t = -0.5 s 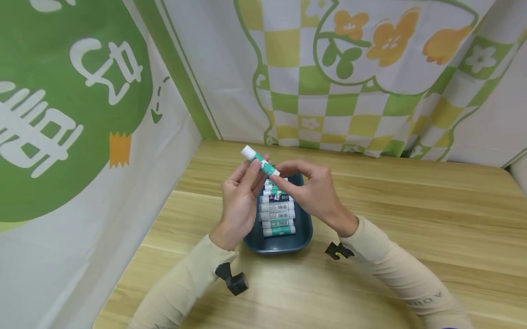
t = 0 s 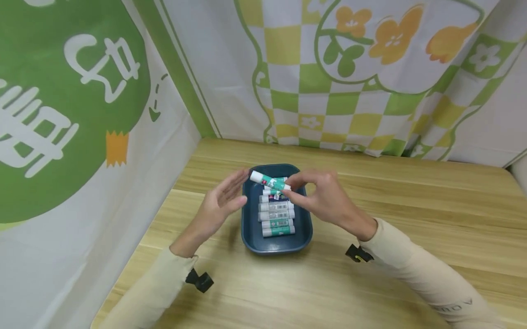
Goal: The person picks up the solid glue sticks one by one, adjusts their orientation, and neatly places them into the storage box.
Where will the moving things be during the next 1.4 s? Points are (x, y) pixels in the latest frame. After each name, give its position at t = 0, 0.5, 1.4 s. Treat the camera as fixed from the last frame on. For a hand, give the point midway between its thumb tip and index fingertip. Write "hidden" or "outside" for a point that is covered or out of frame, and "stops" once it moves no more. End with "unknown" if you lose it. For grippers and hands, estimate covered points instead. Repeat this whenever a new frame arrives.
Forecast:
green and white glue stick: (270, 182) (273, 226) (276, 239)
left hand: (239, 183) (241, 218) (241, 221)
right hand: (277, 191) (278, 226) (284, 237)

